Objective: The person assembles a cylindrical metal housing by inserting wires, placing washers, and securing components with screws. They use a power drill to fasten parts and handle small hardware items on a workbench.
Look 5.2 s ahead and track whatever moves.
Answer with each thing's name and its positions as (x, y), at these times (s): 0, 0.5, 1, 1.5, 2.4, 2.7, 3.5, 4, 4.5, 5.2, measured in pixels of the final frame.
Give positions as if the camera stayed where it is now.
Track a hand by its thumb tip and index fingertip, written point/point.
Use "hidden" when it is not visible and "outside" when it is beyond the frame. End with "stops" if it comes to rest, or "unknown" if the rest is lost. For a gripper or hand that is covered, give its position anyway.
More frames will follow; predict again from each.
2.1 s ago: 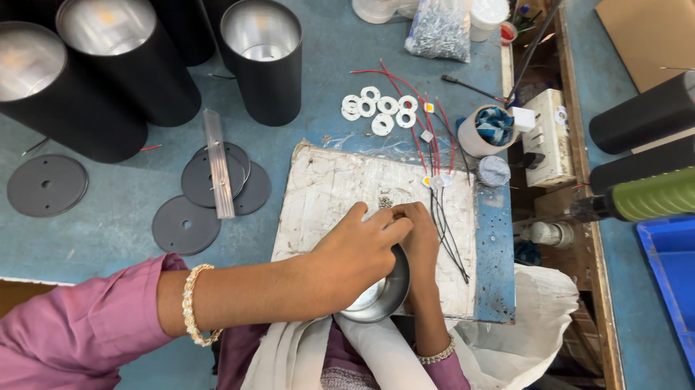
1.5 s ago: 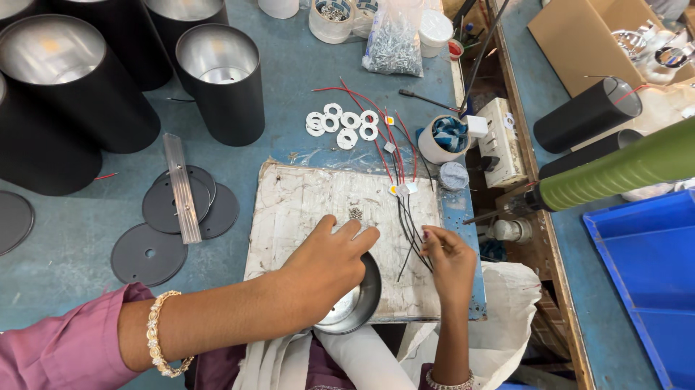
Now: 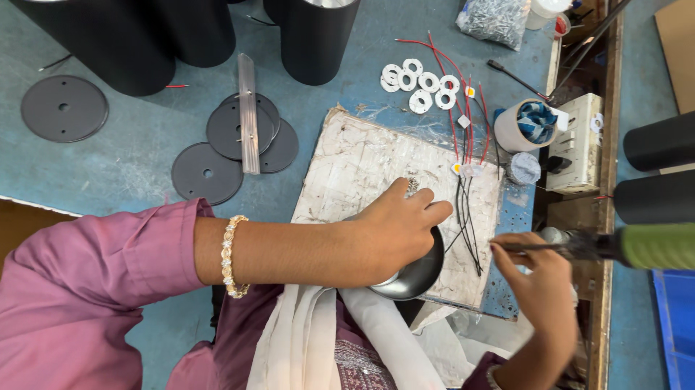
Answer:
green electric screwdriver: (652, 246) (662, 233) (670, 232) (663, 211) (684, 203) (688, 222) (670, 360) (576, 304) (555, 291) (649, 314)
left hand: (390, 256)/(397, 243) (390, 256)/(397, 243) (393, 256)/(398, 243) (393, 255)/(400, 241) (396, 255)/(403, 241) (395, 251)/(402, 238) (398, 252)/(403, 240) (404, 261)/(412, 252) (412, 262)/(417, 249) (391, 239)/(394, 235)
right hand: (493, 249)/(496, 238) (498, 244)/(495, 234) (492, 248)/(490, 238) (478, 221)/(479, 215) (500, 226)/(510, 209) (692, 216)/(673, 201) outside (661, 296)/(598, 317) (671, 307)/(609, 284) outside/(693, 294)

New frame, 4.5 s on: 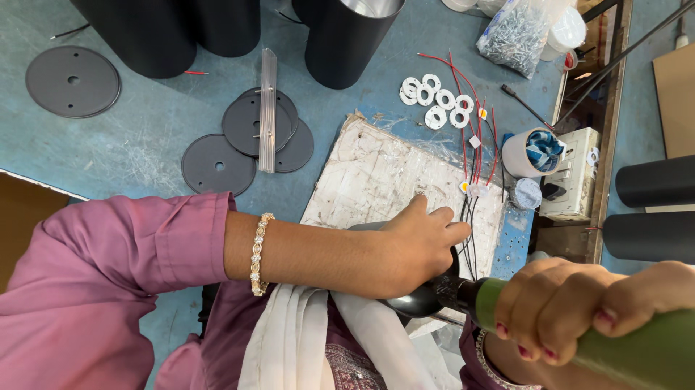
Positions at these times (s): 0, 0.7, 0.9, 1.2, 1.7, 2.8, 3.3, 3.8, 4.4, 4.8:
black cylindrical metal housing: (415, 282) (399, 267) (392, 263) (380, 259) (392, 257) stops
green electric screwdriver: (581, 325) (627, 328) (637, 344) (645, 252) (607, 208) (538, 197) (585, 191) (613, 201) (643, 242) (619, 345)
left hand: (407, 274)/(413, 262) (388, 249)/(392, 245) (369, 241)/(376, 239) (348, 236)/(356, 228) (368, 214)/(381, 204) (374, 184)/(385, 179) (378, 197)/(393, 188) (382, 192)/(392, 188) (390, 170)/(409, 147) (381, 303)/(366, 209)
right hand: (669, 345)/(609, 317) outside/(686, 333) outside/(688, 341) (686, 313)/(571, 237) (624, 263)/(533, 193) (568, 243)/(489, 181) (608, 242)/(517, 181) (627, 260)/(537, 184) outside/(630, 237) outside/(675, 344)

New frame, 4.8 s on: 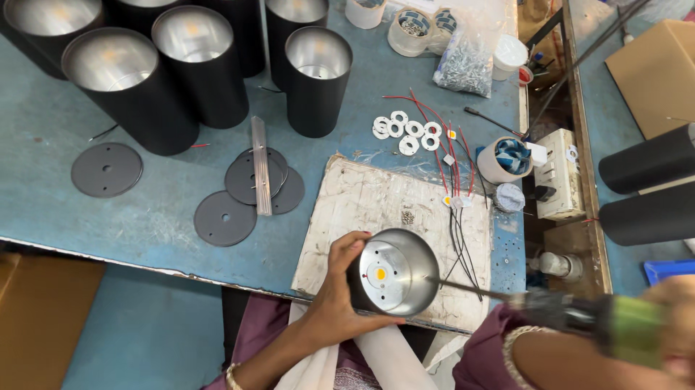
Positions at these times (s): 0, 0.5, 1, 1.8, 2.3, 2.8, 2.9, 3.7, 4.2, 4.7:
black cylindrical metal housing: (393, 273) (395, 279) (398, 274) (399, 281) (397, 280) (398, 287) (396, 284) stops
green electric screwdriver: (635, 328) (599, 286) (595, 237) (580, 236) (579, 236) (577, 251) (569, 252) (571, 253) (563, 254) (548, 257)
left hand: (398, 328)/(364, 237) (397, 338)/(402, 240) (375, 282)/(378, 262) (386, 287)/(385, 266) (384, 286)/(387, 266) (393, 261)/(422, 256) (387, 262)/(432, 248) (395, 251)/(430, 240) (393, 253)/(418, 251) (394, 254)/(415, 254)
right hand: outside/(686, 315) outside/(616, 269) outside/(556, 240) outside/(523, 227) (684, 298)/(515, 236) (549, 252)/(527, 228) (516, 249)/(520, 233) (505, 245)/(515, 237) (496, 251)/(507, 241) (459, 250)/(476, 242)

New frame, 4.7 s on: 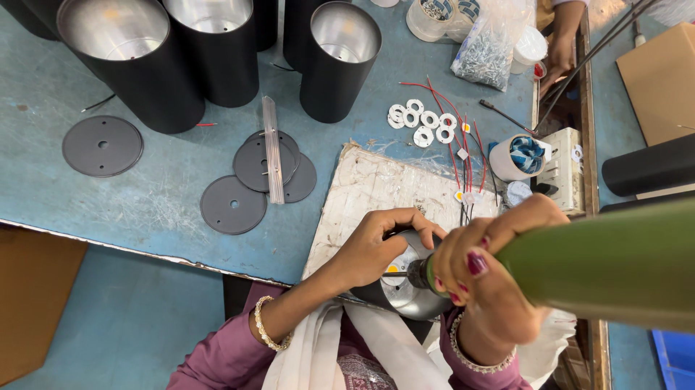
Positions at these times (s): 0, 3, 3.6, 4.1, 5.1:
black cylindrical metal housing: (404, 275) outside stops
green electric screwdriver: (576, 265) hidden hidden hidden (680, 219)
black cylindrical metal housing: hidden outside (60, 213) (234, 194) (243, 222)
flat ridged metal bar: (273, 149) (273, 149) (274, 135) (336, 188) (346, 233)
dark round end cap with holes: hidden hidden (140, 174) (293, 182) (323, 222)
left hand: (400, 246)/(421, 248) outside outside (155, 197)/(173, 186) (188, 244)/(200, 223)
right hand: (483, 252)/(499, 245) (335, 176)/(344, 167) (282, 165)/(293, 146) (343, 226)/(347, 194) (335, 253)/(325, 214)

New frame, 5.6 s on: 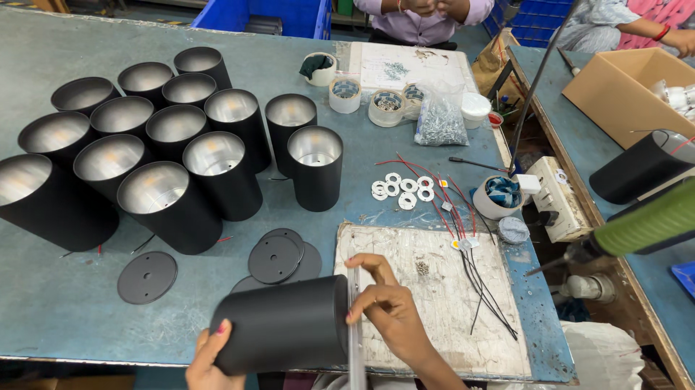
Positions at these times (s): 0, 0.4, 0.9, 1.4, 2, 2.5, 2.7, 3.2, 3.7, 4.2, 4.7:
black cylindrical metal housing: (280, 325) (274, 301) (277, 293) (265, 293) (252, 290) (150, 309) (208, 313) (377, 306) (406, 315) stops
flat ridged metal bar: (355, 325) (338, 282) (333, 272) (319, 271) (318, 265) (289, 265) (291, 256) stops
dark round end cap with holes: (342, 319) (328, 279) (326, 272) (308, 272) (307, 263) (291, 261) (298, 262) stops
yellow LED chip with red and black wires: (455, 245) (455, 245) (455, 245) (455, 245) (455, 245) (455, 245) (455, 245) (450, 243) (473, 251) (474, 313) (454, 365)
left hand: (222, 326)/(232, 318) (217, 310)/(223, 304) (222, 302)/(232, 301) (207, 305)/(223, 303) (187, 307)/(203, 296) (88, 332)/(78, 323) (183, 332)/(170, 312) (406, 358)/(384, 346) (425, 314)/(429, 255) (328, 313)/(347, 283) (384, 316)/(385, 297)
right hand: (363, 313)/(351, 319) (338, 291)/(333, 253) (339, 256)/(333, 264) (328, 256)/(325, 262) (324, 267)/(322, 267) (317, 274)/(286, 253) (378, 250)/(380, 230) (457, 265)/(461, 264) (495, 293)/(497, 285) (535, 349)/(531, 326) (508, 348)/(506, 334)

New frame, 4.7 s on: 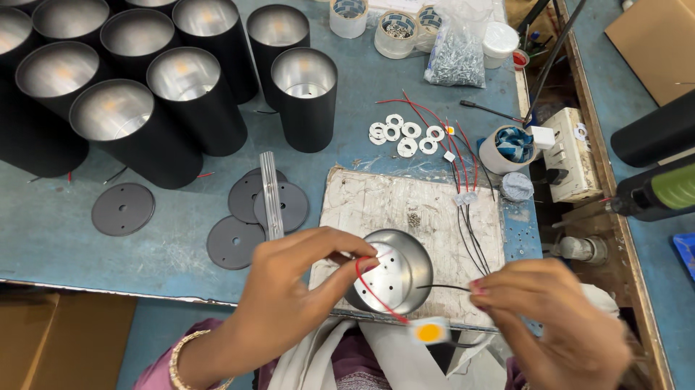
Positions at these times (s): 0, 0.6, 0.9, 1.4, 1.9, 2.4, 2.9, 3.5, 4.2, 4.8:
yellow LED chip with red and black wires: (429, 331) (380, 297) (382, 293) (386, 289) (379, 278) (382, 277) (339, 274) (330, 259) (322, 246) (373, 273)
left hand: (368, 266)/(371, 248) (371, 270)/(372, 264) (368, 266)/(369, 260) (363, 267)/(367, 264) (370, 262)/(379, 259) (377, 274)/(394, 254) (310, 255)/(333, 246) (296, 242)/(306, 236) (293, 240)/(299, 234) (350, 289)/(333, 296)
right hand: (490, 304)/(490, 292) (425, 297)/(420, 279) (422, 294)/(419, 276) (425, 288)/(422, 272) (423, 299)/(419, 286) (415, 297)/(408, 285) (364, 296)/(368, 293) (332, 280)/(332, 270) (342, 276)/(345, 264) (382, 276)/(385, 269)

